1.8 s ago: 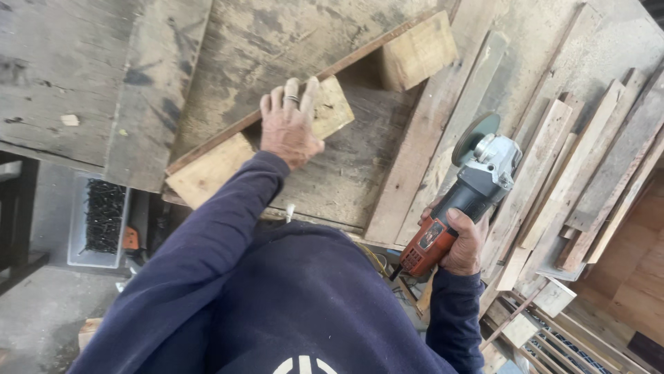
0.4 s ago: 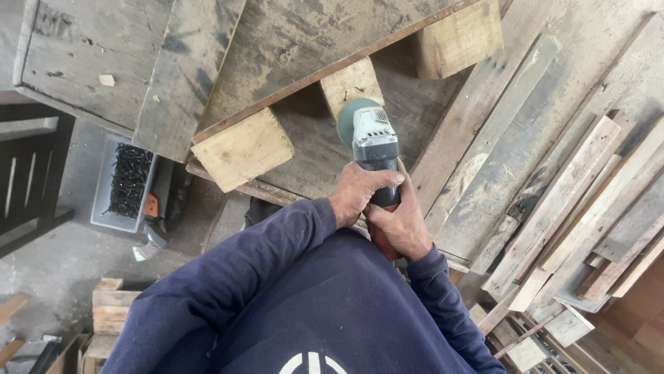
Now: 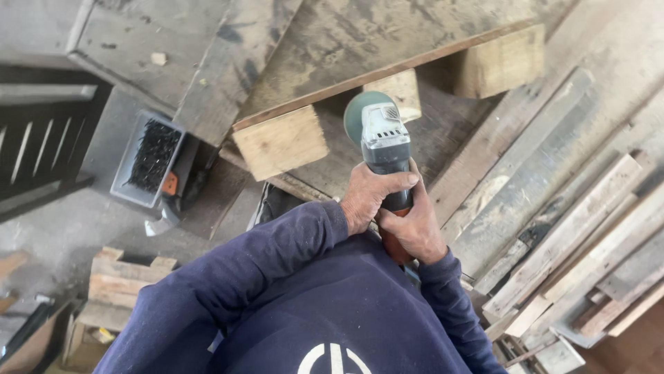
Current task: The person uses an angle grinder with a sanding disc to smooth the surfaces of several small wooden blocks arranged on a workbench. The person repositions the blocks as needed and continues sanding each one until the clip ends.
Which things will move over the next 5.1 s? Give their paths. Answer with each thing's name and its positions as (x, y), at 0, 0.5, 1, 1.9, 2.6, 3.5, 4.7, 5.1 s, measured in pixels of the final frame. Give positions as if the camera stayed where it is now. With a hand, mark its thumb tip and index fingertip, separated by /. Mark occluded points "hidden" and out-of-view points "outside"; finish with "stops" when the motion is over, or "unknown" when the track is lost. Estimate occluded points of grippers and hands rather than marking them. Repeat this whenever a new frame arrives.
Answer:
angle grinder with sanding disc: (388, 164) (329, 171) (314, 160) (346, 175) (351, 160) (350, 193) (325, 215) (338, 208)
left hand: (410, 177)/(407, 166) (349, 168)/(346, 160) (331, 155)/(330, 147) (363, 161)/(363, 154) (369, 154)/(371, 153) (366, 191)/(367, 182) (340, 223)/(343, 208) (353, 214)/(354, 202)
right hand: (376, 210)/(406, 155) (343, 222)/(341, 161) (329, 209)/(328, 149) (351, 210)/(357, 156) (356, 202)/(362, 156) (359, 237)/(364, 183) (335, 264)/(343, 203) (344, 256)/(353, 200)

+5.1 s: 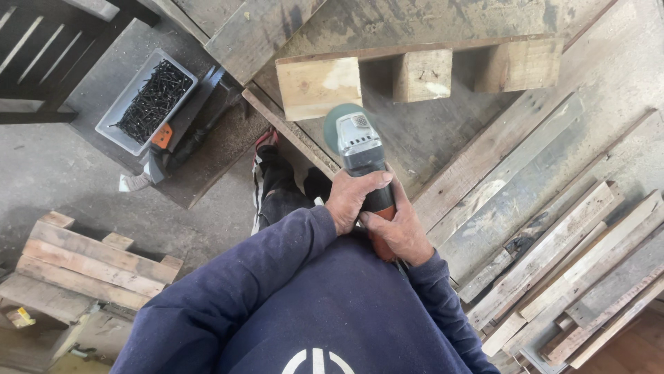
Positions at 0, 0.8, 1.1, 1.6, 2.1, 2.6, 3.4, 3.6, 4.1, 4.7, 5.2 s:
angle grinder with sanding disc: (368, 169) (326, 149) (356, 144) (464, 187) (480, 195) (465, 168) (354, 135) (328, 142) (383, 163) (363, 160) (332, 134)
wooden board with three attached blocks: (425, 69) (425, 69) (425, 69) (446, 71) (439, 67) (428, 76) (428, 76) (428, 76) (390, 91) (393, 69) (393, 69)
left hand: (386, 175)/(385, 168) (347, 152)/(344, 147) (376, 161)/(369, 150) (371, 119)/(381, 79) (352, 114)/(373, 84) (377, 142)/(367, 93) (374, 139)/(373, 137) (346, 146)/(348, 143) (287, 130)/(289, 66) (291, 149)/(269, 70) (347, 133)/(350, 132)
right hand: (364, 216)/(381, 168) (325, 195)/(339, 154) (332, 196)/(359, 159) (421, 207)/(458, 189) (438, 220)/(463, 200) (434, 207)/(465, 166) (341, 183)/(360, 139) (315, 192)/(336, 146) (344, 194)/(388, 163) (331, 199)/(380, 148) (309, 175)/(337, 135)

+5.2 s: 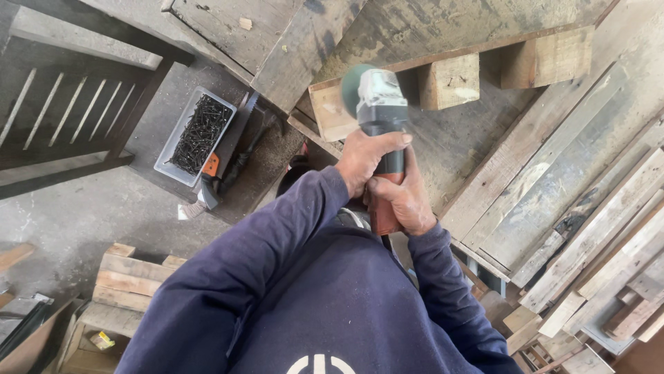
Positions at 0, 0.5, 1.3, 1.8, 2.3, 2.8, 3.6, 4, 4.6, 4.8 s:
angle grinder with sanding disc: (385, 142) (327, 148) (350, 145) (334, 148) (385, 148) (367, 155) (336, 161) (370, 165) (374, 171) (354, 169)
left hand: (402, 139)/(399, 137) (344, 145)/(344, 141) (367, 145)/(367, 140) (350, 148)/(349, 143) (405, 154)/(399, 148) (384, 156)/(383, 153) (351, 161)/(352, 157) (386, 172)/(385, 165) (390, 174)/(389, 169) (371, 172)/(370, 166)
right hand: (372, 183)/(386, 142) (328, 197)/(337, 144) (345, 191)/(356, 146) (332, 196)/(337, 150) (371, 193)/(389, 149) (359, 199)/(373, 155) (334, 208)/(340, 164) (358, 213)/(374, 169) (365, 214)/(381, 171) (349, 215)/(360, 172)

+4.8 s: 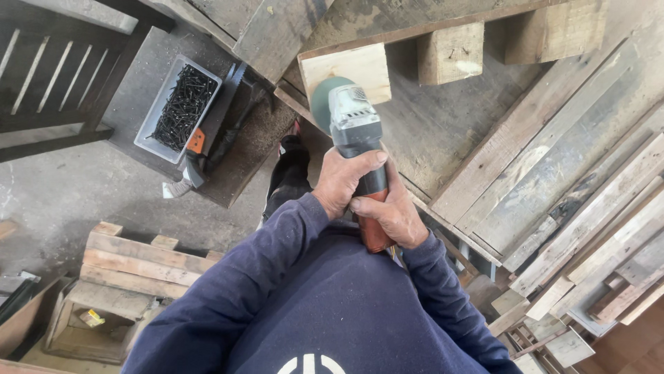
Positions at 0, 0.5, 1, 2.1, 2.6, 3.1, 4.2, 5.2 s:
angle grinder with sanding disc: (361, 151) (337, 147) (372, 114) (346, 144) (361, 154) (365, 126) (382, 155) (367, 169)
left hand: (380, 154)/(379, 148) (354, 147)/(355, 141) (384, 110)/(388, 106) (360, 138)/(364, 130) (376, 148)/(378, 139) (377, 128)/(381, 122) (401, 169)/(400, 160) (385, 183)/(383, 176)
right hand: (353, 201)/(367, 154) (340, 200)/(350, 143) (368, 165)/(387, 95) (358, 194)/(360, 124) (374, 202)/(375, 133) (376, 181)/(383, 112) (383, 215)/(403, 150) (347, 224)/(383, 169)

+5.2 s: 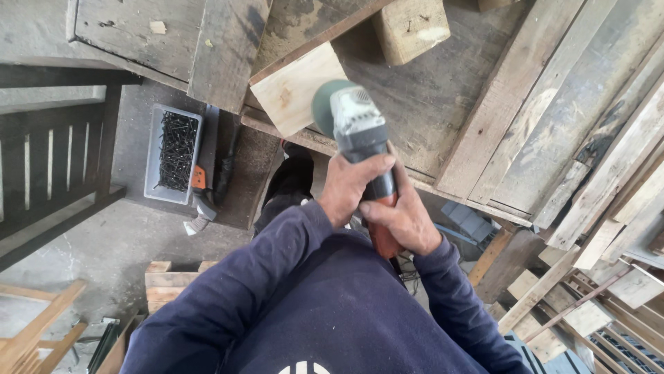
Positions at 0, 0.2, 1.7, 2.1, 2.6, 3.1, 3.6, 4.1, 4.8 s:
angle grinder with sanding disc: (366, 154) (361, 157) (332, 165) (321, 168) (351, 152) (328, 156) (317, 120) (418, 89) (436, 66)
left hand: (387, 162)/(384, 155) (380, 160)/(378, 153) (353, 171)/(352, 160) (338, 174)/(340, 165) (373, 167)/(367, 153) (352, 159)/(353, 151) (341, 125)/(343, 117) (443, 89)/(433, 85) (457, 68)/(446, 66)
right hand: (364, 211)/(383, 149) (359, 210)/(375, 148) (334, 220)/(348, 150) (327, 223)/(335, 150) (352, 213)/(372, 144) (341, 212)/(350, 139) (326, 181)/(339, 104) (408, 141)/(426, 86) (443, 118)/(449, 60)

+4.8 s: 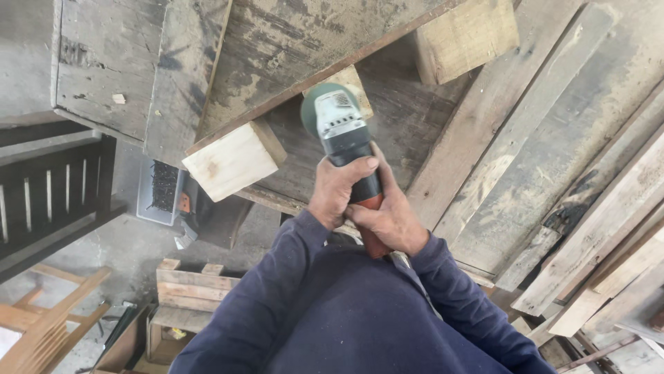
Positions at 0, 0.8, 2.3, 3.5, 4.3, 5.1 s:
angle grinder with sanding disc: (351, 156) (358, 143) (381, 151) (371, 151) (386, 144) (372, 170)
left hand: (368, 161)/(367, 152) (377, 142)/(378, 135) (400, 146)/(401, 138) (389, 149)/(390, 143) (404, 147)/(402, 141) (389, 174)/(387, 165)
right hand: (349, 212)/(372, 145) (359, 192)/(381, 127) (378, 197)/(396, 138) (368, 196)/(388, 134) (380, 190)/(401, 144) (366, 217)/(392, 158)

